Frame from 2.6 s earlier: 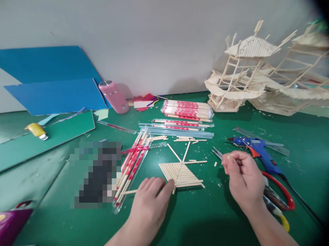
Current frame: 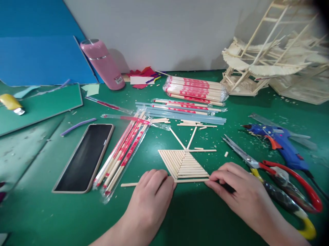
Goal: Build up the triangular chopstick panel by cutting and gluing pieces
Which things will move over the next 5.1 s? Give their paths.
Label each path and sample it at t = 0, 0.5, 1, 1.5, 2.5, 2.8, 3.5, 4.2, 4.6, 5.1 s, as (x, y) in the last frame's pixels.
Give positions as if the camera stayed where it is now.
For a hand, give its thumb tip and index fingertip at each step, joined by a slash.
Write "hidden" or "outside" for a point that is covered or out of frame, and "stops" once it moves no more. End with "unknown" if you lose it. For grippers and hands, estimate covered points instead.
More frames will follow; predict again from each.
bare wooden chopstick: (166, 182) (168, 181) (164, 180) (163, 180) (231, 190) (308, 154) (226, 183) (224, 183) stops
left hand: (172, 182)/(176, 184) (173, 184)/(177, 181) (170, 182)/(175, 179) (169, 183)/(173, 181) (206, 195)/(216, 210) (176, 175)/(183, 176) (168, 172)/(178, 170) (169, 173)/(179, 173) (170, 174)/(181, 175) (171, 173)/(181, 174)
right hand: (210, 183)/(211, 183) (213, 180)/(214, 175) (215, 182)/(212, 183) (215, 182)/(212, 183) (238, 191)/(225, 189) (275, 176)/(254, 164) (209, 186)/(202, 184) (205, 184)/(198, 181) stops

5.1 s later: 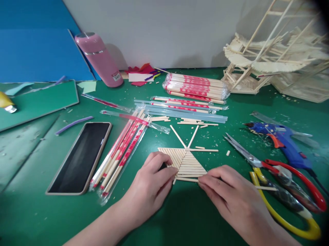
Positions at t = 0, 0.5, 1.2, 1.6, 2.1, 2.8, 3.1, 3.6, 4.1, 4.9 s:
bare wooden chopstick: (225, 183) (226, 182) (222, 176) (221, 176) (219, 176) (220, 178) (219, 177) stops
left hand: (171, 173)/(182, 174) (175, 179)/(183, 182) stops
right hand: (205, 183)/(198, 181) (206, 183)/(199, 181) (214, 180)/(207, 177) (225, 180)/(218, 169) (234, 175)/(235, 155) (219, 180)/(211, 179) (217, 178)/(211, 179) stops

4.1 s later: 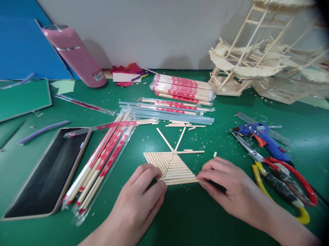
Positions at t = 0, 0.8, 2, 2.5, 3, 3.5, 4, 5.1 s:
left hand: (160, 186)/(168, 191) (160, 186)/(168, 191) (161, 186)/(167, 184) (160, 190)/(170, 183) (162, 185)/(169, 182) (160, 185)/(171, 186) (160, 186)/(168, 190) (162, 185)/(169, 184)

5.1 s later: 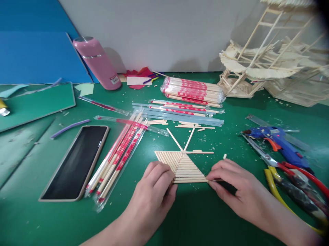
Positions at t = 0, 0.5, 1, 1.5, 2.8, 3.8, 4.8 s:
bare wooden chopstick: (215, 180) (217, 180) (215, 180) (216, 179) (215, 178) (215, 178) (233, 192)
left hand: (173, 181)/(179, 181) (173, 180)/(180, 184) (172, 180)/(180, 185) (174, 180)/(177, 185) (171, 180)/(179, 186) (172, 180)/(180, 186) (215, 198)/(219, 197)
right hand: (215, 182)/(208, 185) (215, 181)/(209, 184) (215, 181)/(209, 184) (216, 182)/(209, 185) (215, 181)/(210, 184) (214, 182)/(211, 186) (235, 194)/(231, 198)

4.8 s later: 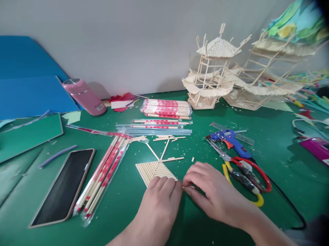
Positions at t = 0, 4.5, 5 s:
left hand: (176, 194)/(183, 194) (164, 202)/(174, 207) (166, 202)/(173, 207)

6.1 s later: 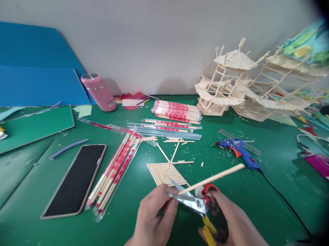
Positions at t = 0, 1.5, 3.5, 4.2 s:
bare wooden chopstick: (203, 183) (198, 180) (196, 178) (173, 158)
scissors with red and yellow handles: (202, 207) (203, 210) (201, 204) (212, 199)
left hand: (174, 199)/(182, 201) (181, 198)/(180, 206) (181, 197)/(181, 201) (165, 184)/(166, 195)
right hand: (208, 231)/(201, 196) (205, 212)/(202, 209) (204, 223)/(197, 196) (210, 220)/(207, 191)

